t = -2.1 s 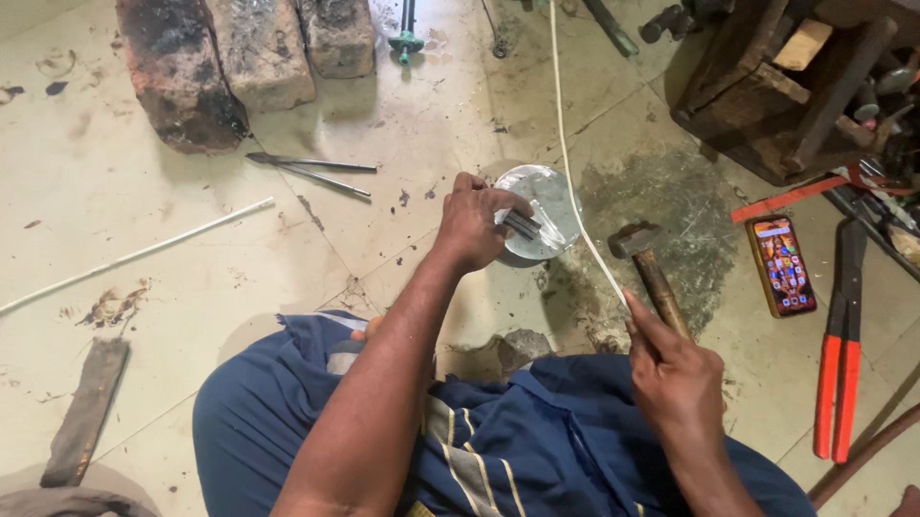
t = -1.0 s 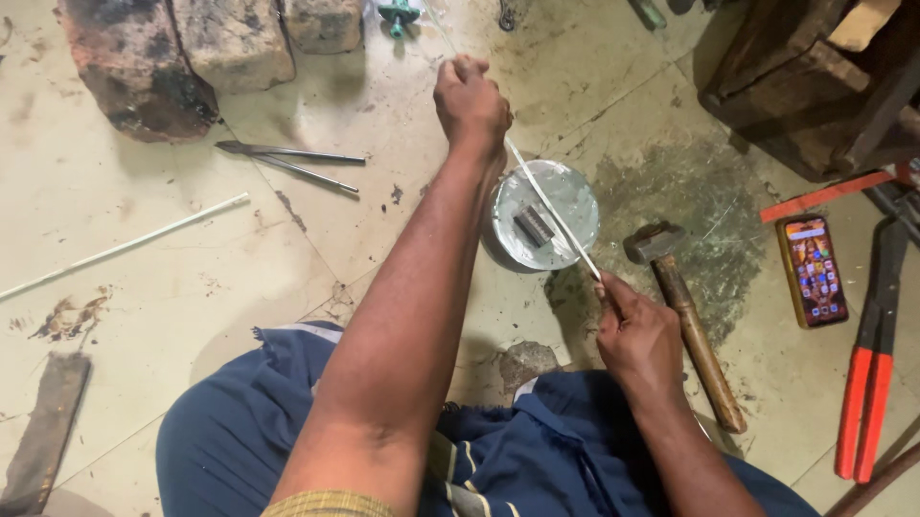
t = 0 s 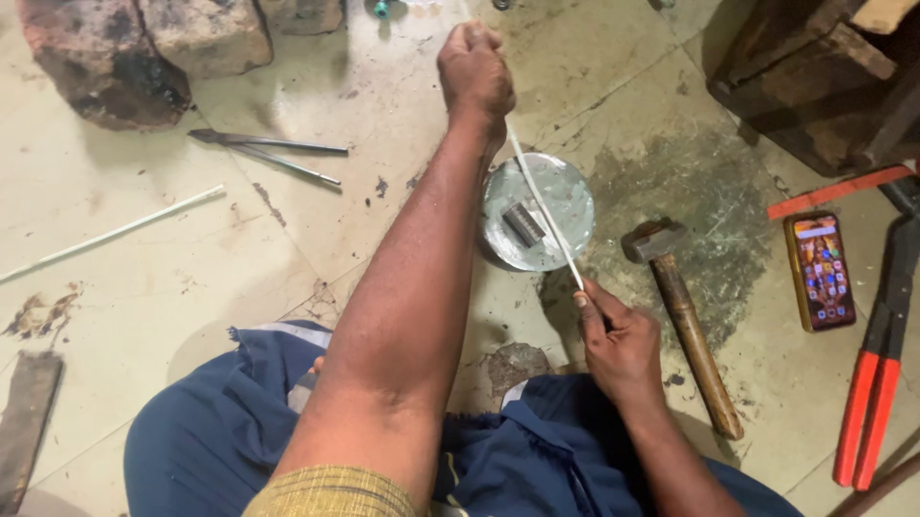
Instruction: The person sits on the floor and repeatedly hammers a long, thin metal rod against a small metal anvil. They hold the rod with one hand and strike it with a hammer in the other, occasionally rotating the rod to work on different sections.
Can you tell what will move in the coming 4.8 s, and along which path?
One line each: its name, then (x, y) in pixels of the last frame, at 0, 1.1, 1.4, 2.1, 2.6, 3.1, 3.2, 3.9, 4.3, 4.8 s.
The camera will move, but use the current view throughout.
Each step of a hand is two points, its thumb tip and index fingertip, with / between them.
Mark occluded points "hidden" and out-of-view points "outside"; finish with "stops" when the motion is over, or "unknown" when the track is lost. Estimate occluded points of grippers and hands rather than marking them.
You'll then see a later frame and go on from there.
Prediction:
long thin silver metal rod: (520, 158) (520, 171) (534, 172) (528, 178) (512, 191) (513, 193) (513, 194) (516, 200) stops
left hand: (475, 20)/(496, 37) (528, 165)/(502, 135) (524, 157)/(505, 133) (531, 167)/(506, 135) (507, 173)/(484, 148) (502, 165)/(479, 139) (501, 163)/(478, 137) (510, 161)/(483, 150) (509, 157)/(480, 145) (511, 159)/(485, 154)
right hand: (582, 301)/(586, 284) (606, 289)/(585, 275) (609, 292)/(585, 282) (612, 292)/(597, 272) (598, 302)/(596, 272) (590, 300)/(585, 270) (589, 298)/(585, 268) (573, 303)/(573, 276) (577, 304)/(575, 273) (659, 295)/(705, 258)

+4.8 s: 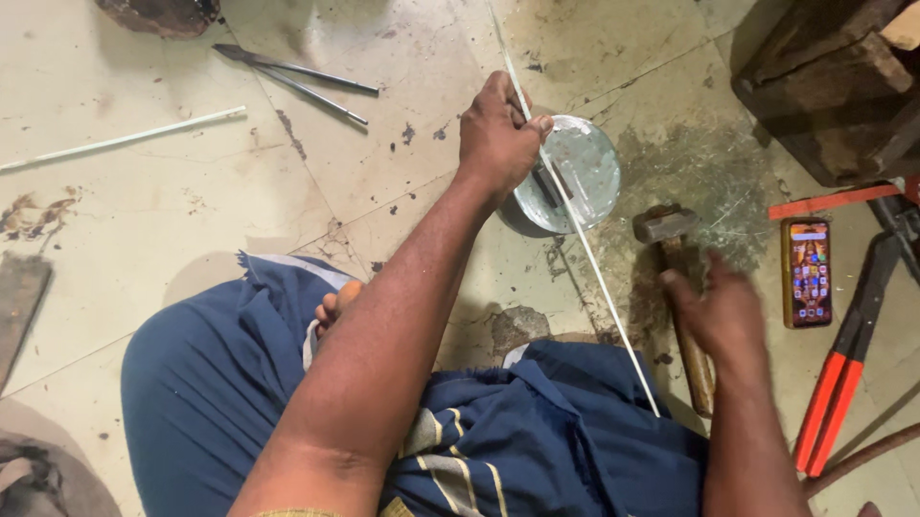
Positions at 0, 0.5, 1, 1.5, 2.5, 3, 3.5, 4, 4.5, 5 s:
long thin silver metal rod: (548, 162) (546, 160) (544, 155) (545, 154) (546, 158) (552, 161) (546, 153) (538, 144) (544, 150) (544, 153)
wooden-handled hammer: (683, 299) (712, 241) (692, 204) (780, 178) (854, 288) (788, 248) (647, 247) (681, 219) (738, 205) (748, 242)
right hand: (661, 276)/(708, 246) (700, 262)/(738, 199) (690, 238)/(729, 164) (699, 281)/(726, 228) (855, 237)/(803, 265) (667, 330)/(671, 273) (646, 284)/(653, 232) (656, 276)/(657, 191) (690, 261)/(723, 189) (731, 244)/(736, 208)

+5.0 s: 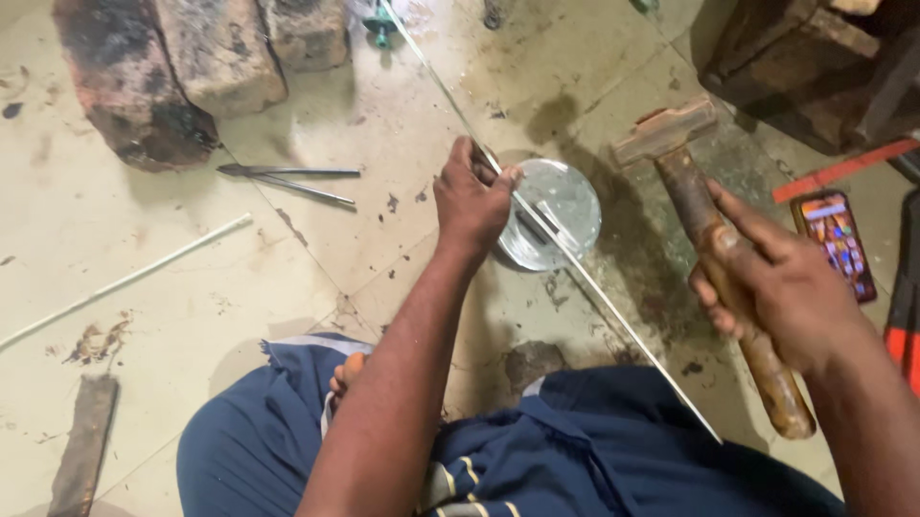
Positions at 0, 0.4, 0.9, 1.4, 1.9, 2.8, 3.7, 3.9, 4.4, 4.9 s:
long thin silver metal rod: (516, 195) (519, 197) (522, 194) (528, 189) (551, 162) (508, 180) (524, 186) (522, 188) (523, 191) (527, 195)
wooden-handled hammer: (719, 251) (688, 288) (655, 286) stops
left hand: (514, 170)/(485, 168) (517, 169)/(489, 167) (522, 163)/(492, 158) (531, 159)/(500, 137) (535, 135)/(513, 126) (522, 169)/(493, 144) (534, 171)/(502, 153) stops
right hand: (718, 247)/(720, 208) (686, 276)/(679, 245) (602, 330)/(591, 284) (596, 321)/(588, 282) (667, 303)/(643, 279) (608, 297)/(593, 264) (589, 294)/(581, 261) (588, 298)/(581, 263) (590, 297)/(579, 267) (587, 307)/(589, 272)

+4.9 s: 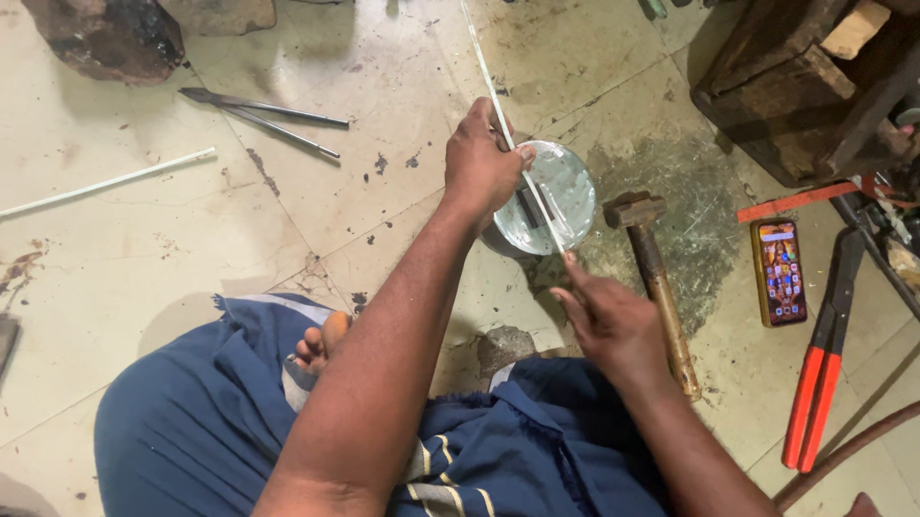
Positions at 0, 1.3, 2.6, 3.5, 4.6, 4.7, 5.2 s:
wooden-handled hammer: (657, 286) (737, 247) (722, 275) (610, 276) (682, 284) (591, 276) (641, 255)
right hand: (568, 298)/(576, 263) (639, 285)/(684, 207) (654, 304)/(662, 262) (624, 315)/(635, 267) (649, 304)/(676, 248) (604, 315)/(618, 255) (642, 285)/(664, 225)

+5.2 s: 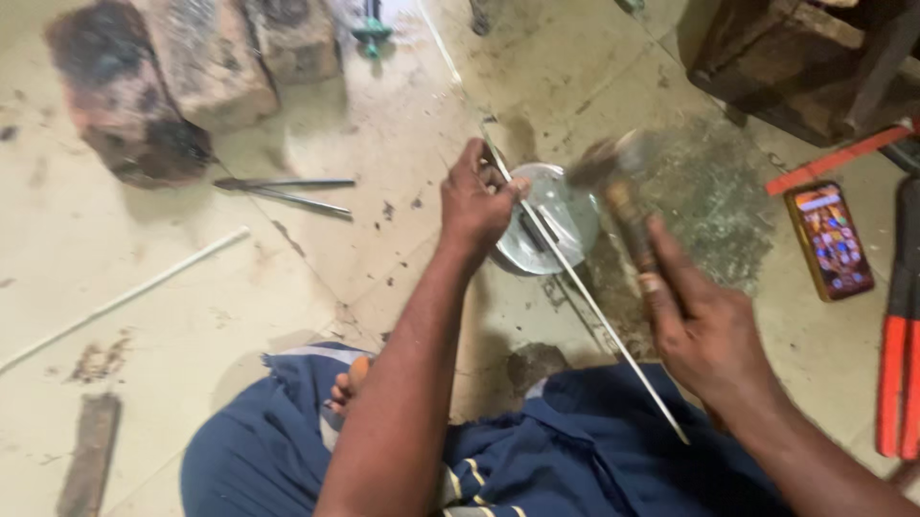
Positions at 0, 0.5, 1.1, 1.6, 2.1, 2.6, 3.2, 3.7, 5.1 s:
long thin silver metal rod: (523, 203) (523, 203) (522, 202) (524, 204) (525, 201) (526, 183) (534, 188) (534, 198) (531, 200)
wooden-handled hammer: (643, 258) (706, 249) (610, 295) (707, 306) (678, 291) (678, 291) (678, 291) (678, 291) (645, 281)
left hand: (522, 180)/(492, 162) (522, 180)/(493, 162) (523, 180)/(498, 164) (524, 179)/(495, 166) (525, 184)/(498, 169) (517, 162)/(487, 123) (531, 171)/(499, 140) (534, 180)/(500, 150) (531, 179)/(497, 142)
right hand: (652, 287)/(662, 223) (698, 279)/(732, 198) (628, 318)/(627, 254) (703, 284)/(694, 244) (649, 319)/(643, 298) (662, 288)/(632, 271) (640, 291)/(625, 267) (610, 304)/(605, 274) (651, 312)/(663, 251)

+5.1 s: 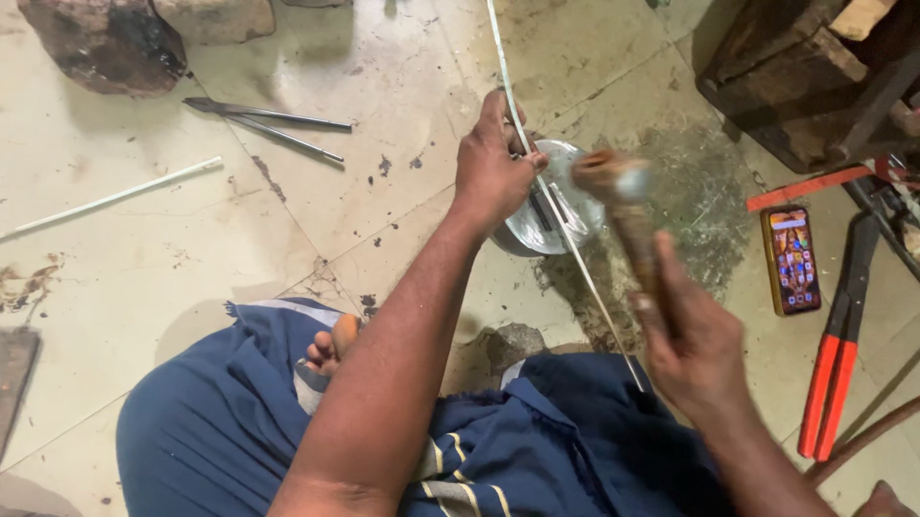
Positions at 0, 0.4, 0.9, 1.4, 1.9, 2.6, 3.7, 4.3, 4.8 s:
long thin silver metal rod: (539, 178) (539, 179) (538, 179) (540, 172) (536, 158) (539, 177) (539, 171) (534, 159) (476, 88)
wooden-handled hammer: (644, 273) (834, 320) (801, 267) (617, 270) (617, 264) (688, 282) (725, 258) (689, 317) (670, 303)
left hand: (542, 156)/(514, 111) (538, 161)/(515, 121) (537, 158)/(514, 117) (539, 154)/(519, 105) (544, 148)/(513, 87) (539, 160)/(517, 117) (540, 158)/(522, 119) (542, 158)/(523, 116) (502, 83)/(459, 38)
right hand: (643, 304)/(667, 245) (761, 292)/(740, 291) (664, 313)/(672, 259) (639, 317)/(631, 260) (648, 326)/(653, 276) (659, 316)/(674, 260) (692, 279)/(722, 212) (696, 294)/(668, 277) (673, 306)/(686, 285)

